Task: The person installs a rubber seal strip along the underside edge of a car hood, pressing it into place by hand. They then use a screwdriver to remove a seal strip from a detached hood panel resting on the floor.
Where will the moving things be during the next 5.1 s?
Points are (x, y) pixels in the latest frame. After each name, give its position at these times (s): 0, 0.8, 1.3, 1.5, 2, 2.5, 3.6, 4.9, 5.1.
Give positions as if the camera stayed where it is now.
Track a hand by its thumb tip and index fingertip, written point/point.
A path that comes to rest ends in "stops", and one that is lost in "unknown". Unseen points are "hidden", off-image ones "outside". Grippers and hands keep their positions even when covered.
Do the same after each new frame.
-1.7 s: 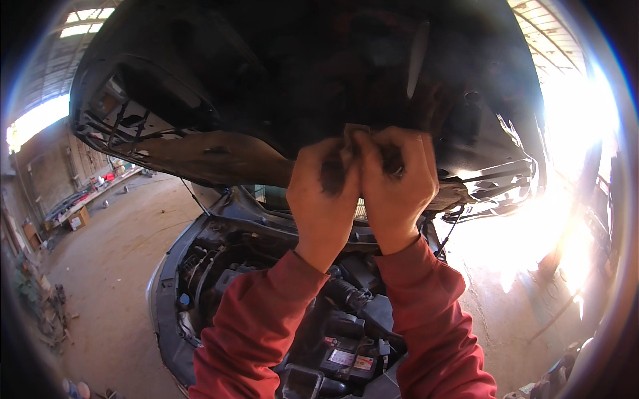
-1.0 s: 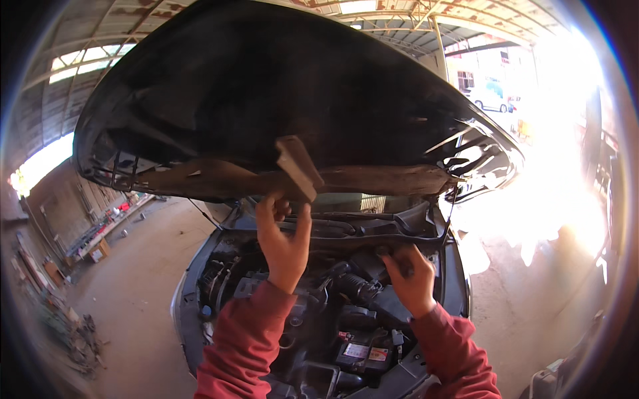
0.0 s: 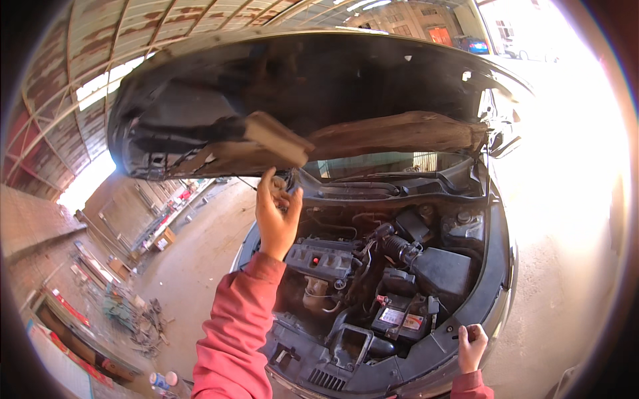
left hand: (299, 191)/(275, 169) outside outside outside outside outside outside (302, 370)/(303, 358) (153, 258)/(145, 241)
right hand: (462, 328)/(466, 334) outside outside outside outside outside outside (342, 352)/(338, 357) (330, 265)/(327, 267)

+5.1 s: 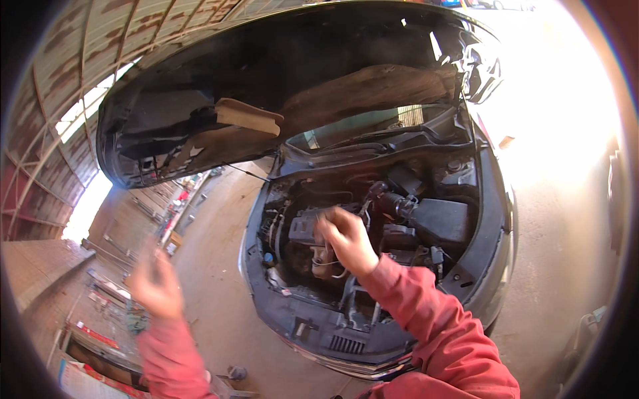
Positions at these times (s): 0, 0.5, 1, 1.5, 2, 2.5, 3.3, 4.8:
left hand: (158, 251)/(148, 238) (71, 99)/(86, 89) (50, 122)/(62, 117) (51, 122)/(61, 118) (49, 123)/(60, 119) stops
right hand: (320, 226)/(318, 229) (281, 126)/(284, 123) (275, 116)/(277, 111) (274, 113)/(275, 111) (274, 117)/(274, 114) (278, 120)/(279, 116) (273, 125)/(278, 114) (272, 117)/(275, 108)

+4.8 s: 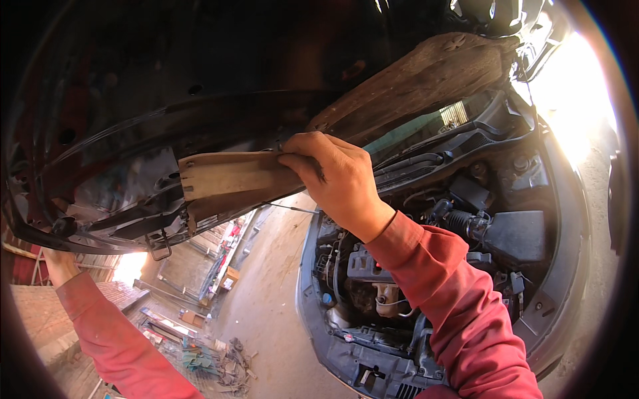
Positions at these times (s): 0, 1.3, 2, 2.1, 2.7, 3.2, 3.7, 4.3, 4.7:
tan hood insulation liner strip: (234, 175) (240, 163) (209, 174) (214, 170) (224, 163) (215, 167) (231, 163) stops
left hand: (46, 205)/(58, 196) (47, 187)/(61, 175) (63, 164)/(77, 162) (64, 163)/(78, 162) (66, 159)/(83, 165) (69, 167)/(79, 169) (63, 263)/(77, 247) (335, 367)/(340, 343) (349, 368)/(364, 362)
right hand: (289, 159)/(288, 144) (288, 139)/(308, 145) (203, 164)/(229, 155) (207, 158)/(240, 152) (225, 145)/(245, 139) (215, 148)/(238, 153) (268, 279)/(269, 279) (339, 378)/(339, 370) (351, 377)/(352, 368)

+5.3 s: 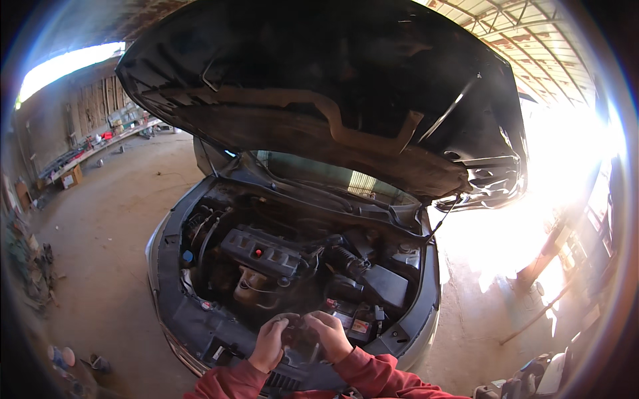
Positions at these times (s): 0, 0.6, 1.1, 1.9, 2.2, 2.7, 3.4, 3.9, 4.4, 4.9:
tan hood insulation liner strip: (407, 131) (407, 131) (407, 131) (369, 114) (392, 110) (398, 107) (392, 113) (383, 115) stops
left hand: (287, 320)/(296, 315) (341, 329)/(342, 321) (333, 281)/(331, 275) (340, 150)/(341, 143) (351, 134)/(355, 132) (350, 127)/(356, 124) (360, 131)/(362, 128) (358, 132)/(357, 128) (359, 133)/(357, 126) (358, 133)/(361, 133)
right hand: (308, 315)/(303, 319) (349, 318)/(344, 325) (406, 228)/(411, 216) (510, 33)/(542, 30) (528, 32)/(554, 32) (528, 30)/(551, 26) (524, 31)/(537, 36) (518, 37)/(531, 44) (503, 35)/(519, 40) (512, 35)/(520, 24)

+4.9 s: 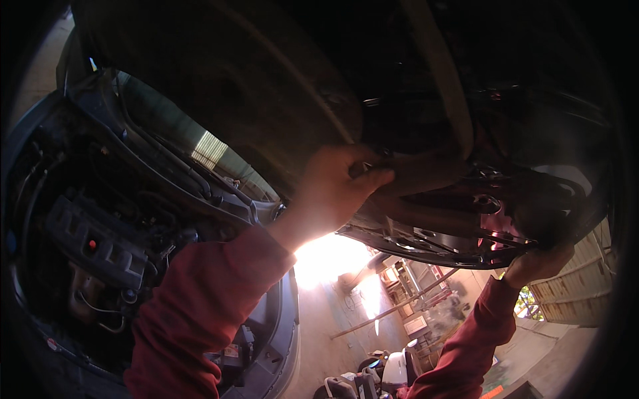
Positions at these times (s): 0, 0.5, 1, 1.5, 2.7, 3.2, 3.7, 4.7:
tan hood insulation liner strip: (424, 172) (428, 172) (428, 170) (424, 165) (428, 163) (442, 171) (408, 165) (408, 165)
left hand: (387, 177)/(380, 172) (387, 172)/(381, 167) (386, 166)/(379, 159) (379, 156)/(354, 154) (425, 191)/(428, 167) (427, 159)/(405, 151) (369, 141)/(362, 139) (308, 293)/(307, 259)
right hand: (562, 236)/(562, 224) (567, 240)/(565, 225) (567, 240)/(565, 223) (564, 240)/(562, 219) (572, 248)/(566, 226) (575, 252)/(566, 223) (572, 246)/(561, 222) (379, 307)/(407, 274)

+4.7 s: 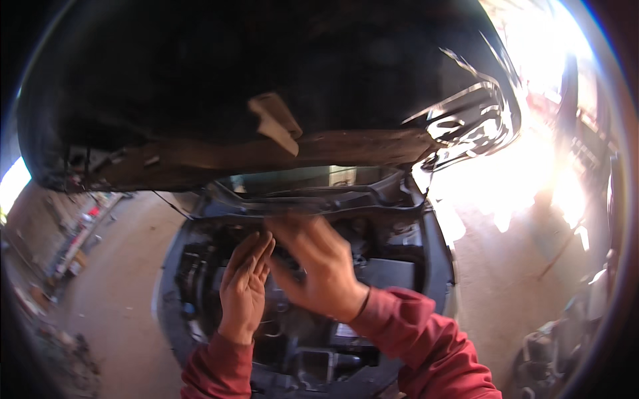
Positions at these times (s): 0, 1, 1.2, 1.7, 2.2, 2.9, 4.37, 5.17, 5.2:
tan hood insulation liner strip: (276, 123) (276, 123) (276, 123) (252, 132) (255, 134) (256, 135) (241, 132) (268, 136) (269, 137)
small black plastic retaining clip: hidden (255, 188) (265, 156) (267, 148) (271, 143) (269, 142) (260, 143) (266, 151) (267, 150)
right hand: (271, 259)/(269, 218) (261, 193)/(252, 188) (274, 156)/(262, 150) (272, 155)/(266, 143) (274, 149)/(274, 141) (270, 153)/(275, 142) (258, 153)/(267, 142) (261, 158)/(274, 148) (262, 158)/(274, 148)

